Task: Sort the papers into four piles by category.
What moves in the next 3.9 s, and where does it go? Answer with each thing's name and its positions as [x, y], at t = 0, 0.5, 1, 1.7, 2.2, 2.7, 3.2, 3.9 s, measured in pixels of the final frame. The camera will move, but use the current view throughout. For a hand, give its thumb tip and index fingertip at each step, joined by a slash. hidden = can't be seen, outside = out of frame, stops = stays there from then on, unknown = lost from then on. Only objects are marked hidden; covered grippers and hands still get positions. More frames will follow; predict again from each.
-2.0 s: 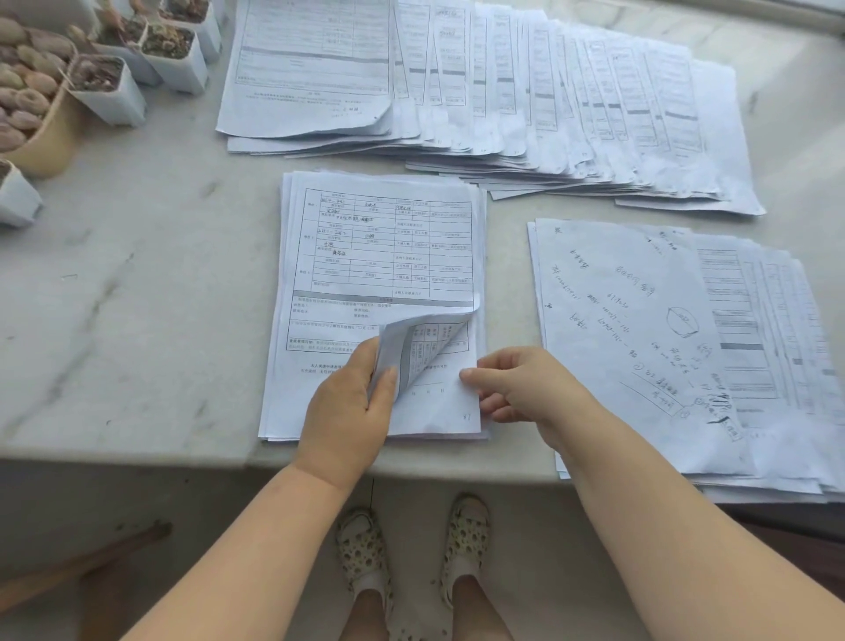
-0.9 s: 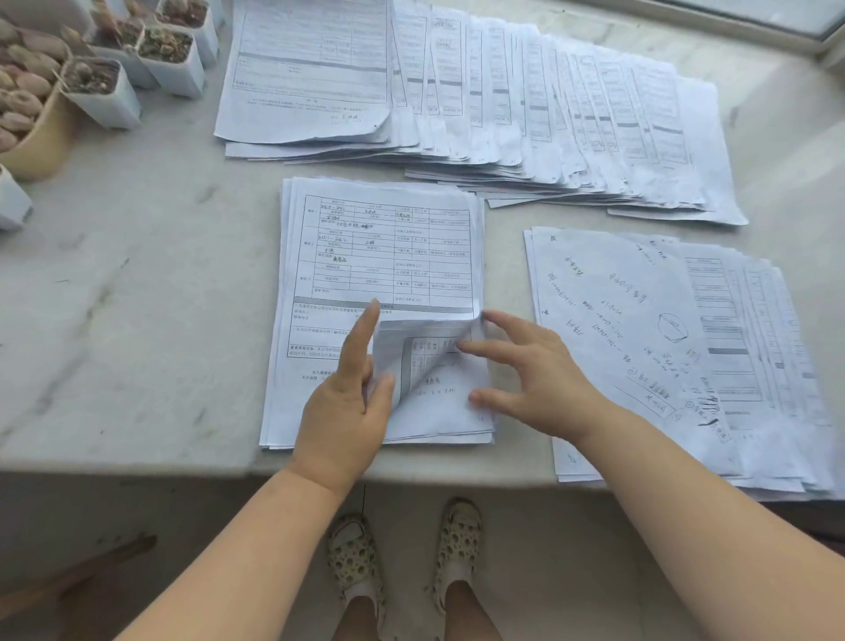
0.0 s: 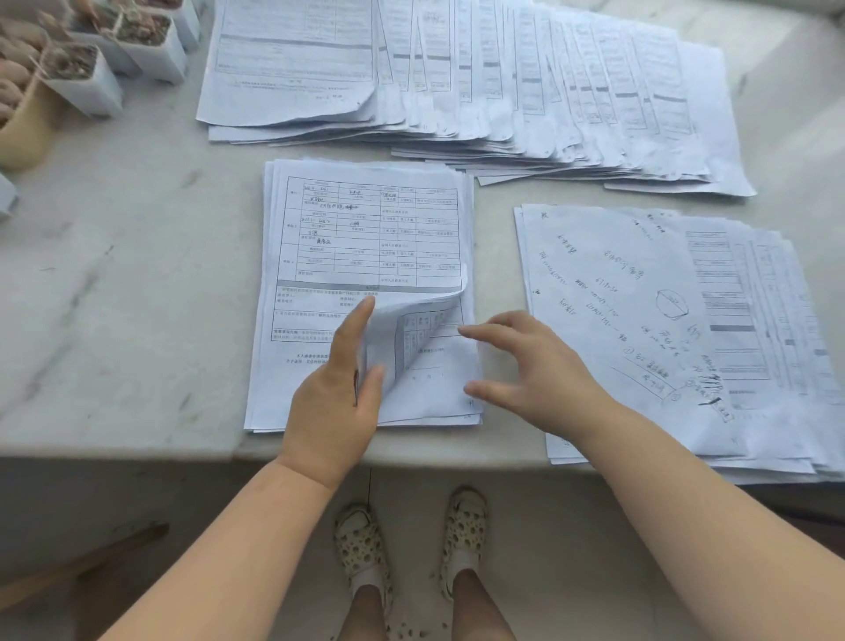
left hand: [376, 371]/[372, 299] [423, 404]/[412, 381] [406, 394]/[408, 375] [370, 371]/[388, 299] [410, 387]/[387, 322] [417, 418]/[415, 390] [366, 359]/[360, 318] [410, 386]/[405, 404]
right hand: [465, 382]/[455, 338] [442, 378]/[438, 338] [460, 314]/[474, 300] [433, 367]/[462, 305] [457, 337]/[443, 345] [455, 373]/[438, 370] [446, 366]/[446, 379] [444, 322]/[431, 362]

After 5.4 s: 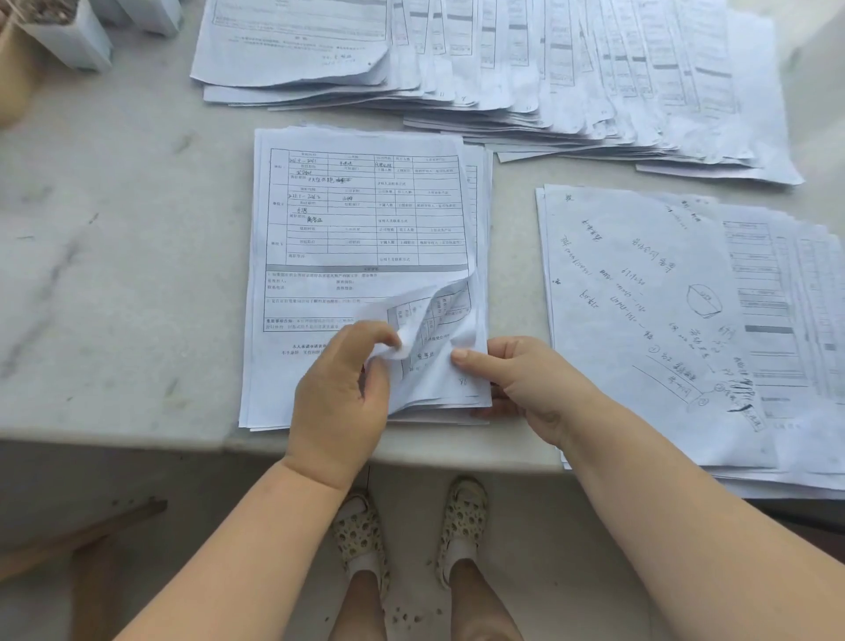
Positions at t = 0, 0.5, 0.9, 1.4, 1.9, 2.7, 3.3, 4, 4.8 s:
bunch of printed forms: [363, 270] [362, 268] [362, 269] [360, 270] [360, 271] [333, 236] [320, 251] outside outside
left hand: [383, 357]/[396, 340] [414, 370]/[407, 354] [376, 346]/[361, 335] [429, 396]/[406, 371] [416, 377]/[387, 353] [312, 338]/[355, 276] [303, 385]/[365, 332] [598, 67]/[613, 59] [785, 124]/[828, 93]
right hand: [447, 357]/[447, 372] [438, 350]/[441, 366] [457, 361]/[446, 370] [437, 347]/[446, 374] [442, 348]/[445, 369] [442, 362]/[424, 341] [396, 302]/[378, 326] outside outside

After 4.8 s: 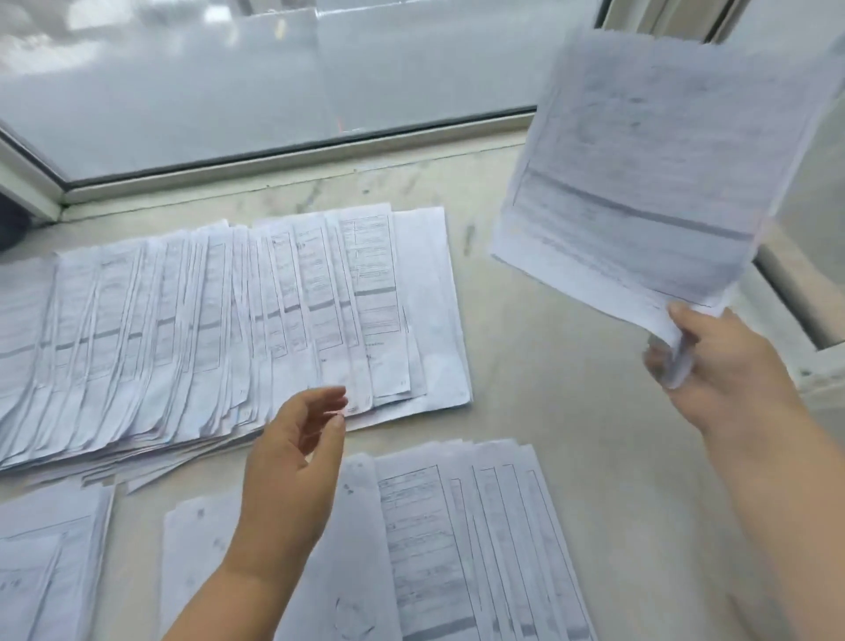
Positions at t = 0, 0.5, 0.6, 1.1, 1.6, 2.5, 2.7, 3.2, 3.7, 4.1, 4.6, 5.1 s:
bunch of printed forms: [660, 178] [558, 257] [502, 299] [455, 557] outside [389, 624] [357, 631] outside outside [302, 606] outside outside
sheets with handwritten notes on top: [323, 568] [323, 568] [323, 568] [323, 568] [323, 568] [287, 612] [290, 610] outside outside [286, 622] outside outside
left hand: [340, 416]/[350, 389] [264, 640]/[285, 618] outside outside outside outside outside outside outside outside outside outside
right hand: [666, 307]/[674, 277] [579, 363]/[571, 327] [549, 403]/[537, 367] outside outside outside outside outside outside outside outside outside

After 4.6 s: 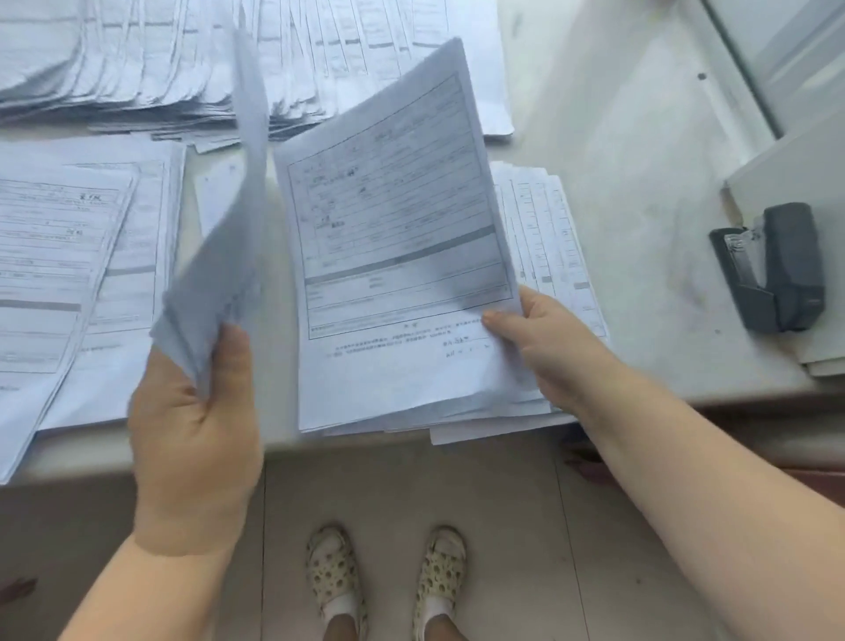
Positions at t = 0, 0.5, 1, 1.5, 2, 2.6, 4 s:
bunch of printed forms: [396, 251] [458, 348] [471, 345] [472, 353] [466, 344] [464, 339] hidden
sheets with handwritten notes on top: [222, 238] [351, 282] [351, 284] [350, 279] [349, 281] [354, 284] [345, 290]
thin bunch of printed forms: [46, 291] [46, 291] [46, 291] [46, 291] [46, 291] [46, 291] outside
left hand: [227, 312]/[243, 273] [398, 371]/[391, 309] [431, 383]/[423, 361] [404, 357]/[399, 378] [399, 353]/[411, 349] [420, 371]/[417, 363] outside
right hand: [483, 316]/[464, 300] [485, 350]/[479, 353] [458, 327]/[474, 336] [451, 316]/[487, 332] [490, 339]/[501, 342] [486, 324]/[488, 346] [56, 392]/[62, 401]

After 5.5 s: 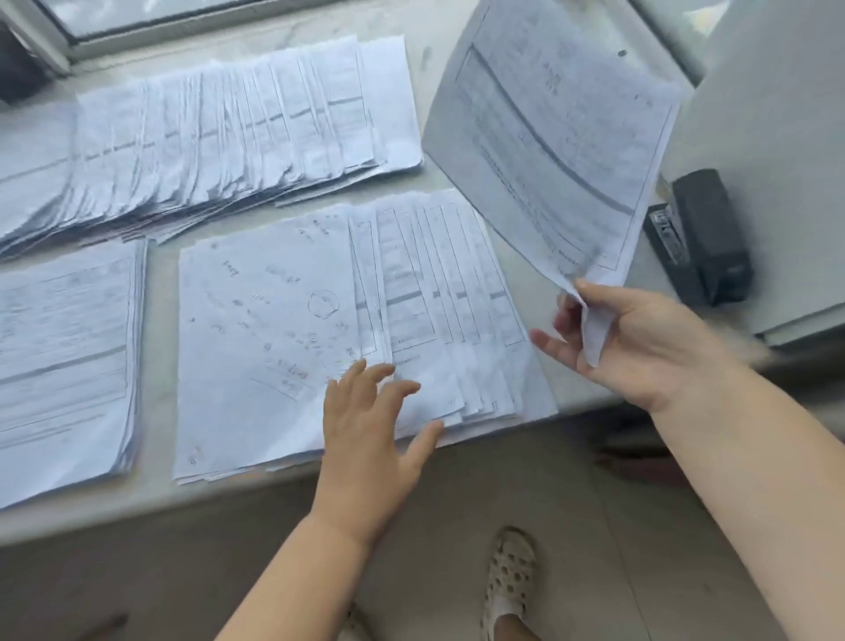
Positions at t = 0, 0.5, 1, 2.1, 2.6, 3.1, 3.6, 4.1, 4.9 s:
sheets with handwritten notes on top: [275, 337] [275, 337] [257, 365] [211, 309] [253, 350] [242, 345] [235, 350] stops
thin bunch of printed forms: [548, 159] [416, 203] [301, 238] [421, 254] [391, 313] [375, 316] [365, 319] [372, 312] [369, 309]
left hand: [435, 421]/[416, 393] [393, 417]/[356, 361] [373, 435]/[356, 372] [188, 406]/[184, 385] [315, 436]/[344, 380] [305, 435]/[334, 379] [299, 436]/[324, 382] [295, 437]/[324, 381] [312, 434]/[330, 384]
right hand: [564, 283]/[559, 276] [443, 316]/[435, 314] [375, 325]/[362, 324] [493, 330]/[474, 320] [412, 367]/[402, 366] [397, 369]/[390, 371] [387, 358]/[422, 362] [404, 353]/[417, 358] [421, 395]/[415, 395]

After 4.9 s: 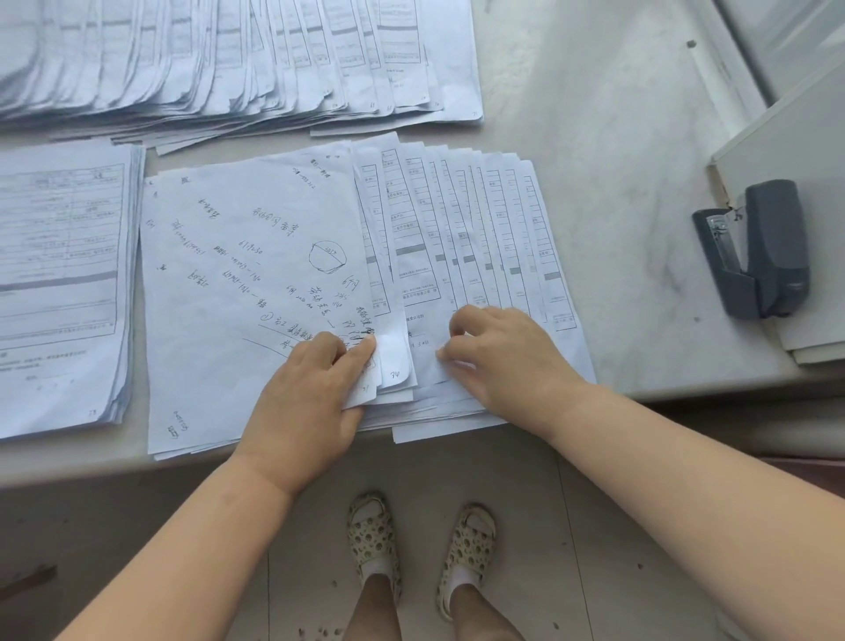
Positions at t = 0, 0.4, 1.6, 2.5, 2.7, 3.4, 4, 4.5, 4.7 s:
bunch of printed forms: [63, 288] [63, 288] [55, 291] [60, 288] [54, 291] [64, 289] [91, 302] [95, 211] outside
left hand: [344, 400]/[364, 348] [381, 409]/[374, 344] [13, 434]/[54, 389] [18, 422]/[30, 393] [8, 402]/[9, 411] outside/[4, 394] [11, 382]/outside outside outside
right hand: [461, 371]/[458, 370] [428, 331]/[405, 325] [92, 403]/[97, 395] [81, 373]/[112, 379] [73, 369]/[100, 383] [83, 288]/[81, 330] [80, 349]/[103, 360] [137, 244]/[85, 239] [248, 23]/outside

